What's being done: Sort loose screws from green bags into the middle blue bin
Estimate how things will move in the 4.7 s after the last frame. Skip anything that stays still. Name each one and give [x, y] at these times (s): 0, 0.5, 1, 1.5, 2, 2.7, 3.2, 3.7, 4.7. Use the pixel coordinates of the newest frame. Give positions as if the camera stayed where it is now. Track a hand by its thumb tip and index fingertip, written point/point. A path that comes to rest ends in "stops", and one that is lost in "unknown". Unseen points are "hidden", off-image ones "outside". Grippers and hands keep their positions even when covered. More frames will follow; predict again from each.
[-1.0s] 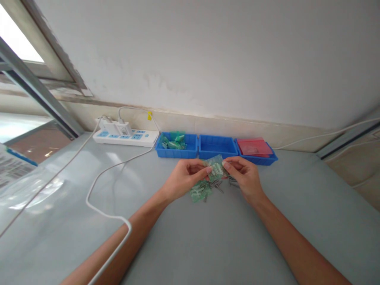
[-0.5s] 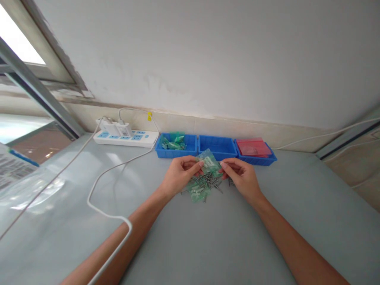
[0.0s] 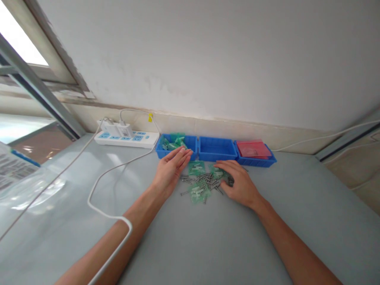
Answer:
small green plastic bag: [217, 170] [215, 171] [225, 159] [220, 165] [206, 156] [181, 146] stops
small green plastic bag: [199, 192] [199, 192] [199, 192] [199, 192] [199, 192] [198, 194] [195, 188] [194, 189] [213, 164]
left hand: [186, 150]/[186, 148] [198, 152]/[198, 154] [210, 162]/[208, 160] [217, 172]/[213, 168] [206, 161]/[201, 161] [194, 148]/[194, 154] [196, 150]/[196, 155] [195, 150]/[196, 155] [209, 162]/[209, 166]
right hand: [223, 179]/[214, 167] [223, 175]/[212, 168] [224, 164]/[229, 154] [221, 170]/[223, 155] [217, 173]/[219, 159] [214, 194]/[196, 185] [214, 190]/[197, 184] [206, 192]/[195, 185] [214, 171]/[218, 165]

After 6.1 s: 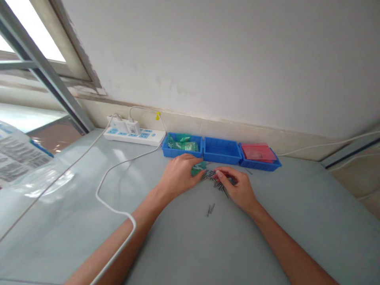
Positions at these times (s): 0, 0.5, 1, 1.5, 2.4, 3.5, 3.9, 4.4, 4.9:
small green plastic bag: [199, 168] [204, 157] [215, 165] [215, 163] [186, 144] stops
left hand: [205, 171]/[206, 164] [203, 158]/[205, 158] [217, 167]/[212, 163] [219, 175]/[212, 161] [193, 144]/[192, 145] [209, 174]/[205, 168] [214, 174]/[217, 171] [228, 171]/[229, 166] [226, 173]/[227, 174]
right hand: [218, 173]/[213, 173] [219, 172]/[215, 171] [223, 169]/[222, 173] [222, 170]/[220, 172] [184, 221]/[176, 203] [252, 173]/[248, 172] [241, 172]/[233, 167] [236, 161]/[236, 159] [232, 172]/[230, 168]

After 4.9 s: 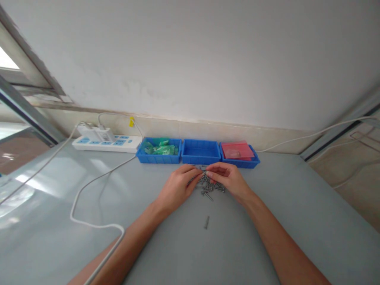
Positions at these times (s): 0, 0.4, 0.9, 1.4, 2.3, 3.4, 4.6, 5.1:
metal screw: [204, 172] [211, 150] stops
metal screw: hidden hidden hidden [203, 172] hidden hidden [207, 152] [207, 152]
left hand: [202, 177]/[204, 178] [192, 174]/[194, 174] [188, 178]/[189, 182] [197, 175]/[197, 176] [186, 179]/[185, 179] [198, 179]/[199, 181] [200, 181]/[200, 183] [201, 179]/[202, 180]
right hand: [206, 175]/[206, 171] [212, 168]/[212, 152] [219, 163]/[217, 161] [209, 173]/[206, 168] [215, 170]/[215, 151] [207, 180]/[203, 175] [215, 179]/[205, 169] [214, 183]/[205, 177]

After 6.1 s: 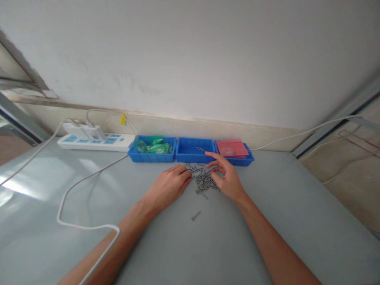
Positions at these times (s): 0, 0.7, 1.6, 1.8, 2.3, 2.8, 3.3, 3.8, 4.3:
metal screw: [196, 215] [196, 215] [196, 215] [196, 215] [196, 215] [196, 215] [196, 215] [196, 215] [198, 225]
left hand: [191, 178]/[191, 181] [192, 175]/[192, 176] [192, 180]/[190, 178] [190, 178]/[190, 180] [190, 172]/[191, 174] [194, 175]/[194, 177] [191, 175]/[191, 175] [204, 204]/[199, 183] [205, 221]/[201, 185]
right hand: [214, 175]/[205, 155] [205, 179]/[196, 168] [211, 169]/[208, 148] [211, 171]/[206, 155] [210, 174]/[202, 161] [205, 178]/[198, 171] [206, 176]/[201, 169] [212, 170]/[212, 144] [212, 171]/[207, 154]

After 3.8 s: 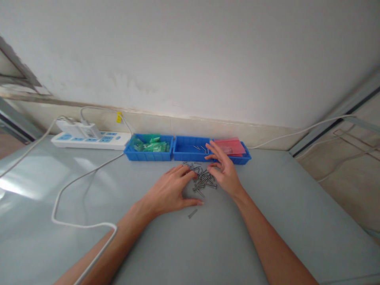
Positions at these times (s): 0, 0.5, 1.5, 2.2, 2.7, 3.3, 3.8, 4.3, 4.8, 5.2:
metal screw: [192, 213] [195, 223] hidden hidden hidden hidden hidden hidden hidden hidden
left hand: [201, 202]/[196, 182] [201, 219]/[198, 184] [190, 186]/[190, 190] [179, 179]/[184, 182] [186, 173]/[188, 172] [191, 175]/[190, 170] [191, 175]/[190, 169] [189, 177]/[190, 175] [189, 172]/[191, 174] [194, 174]/[196, 175]
right hand: [209, 168]/[209, 143] [209, 169]/[205, 153] [208, 172]/[201, 160] [207, 173]/[201, 161] [207, 174]/[199, 162] [201, 180]/[195, 174] [204, 174]/[199, 171] [210, 167]/[208, 151] [209, 170]/[204, 158] [204, 175]/[199, 170]

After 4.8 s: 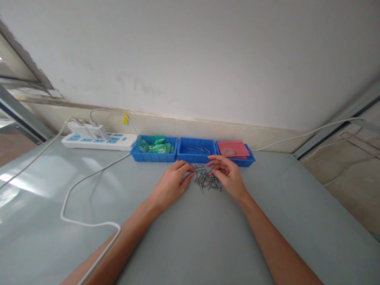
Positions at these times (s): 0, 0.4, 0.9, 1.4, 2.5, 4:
right hand: [213, 171]/[208, 159] [209, 177]/[204, 172] [209, 176]/[205, 172] [211, 174]/[206, 168] [205, 177]/[201, 173] [204, 179]/[199, 173]

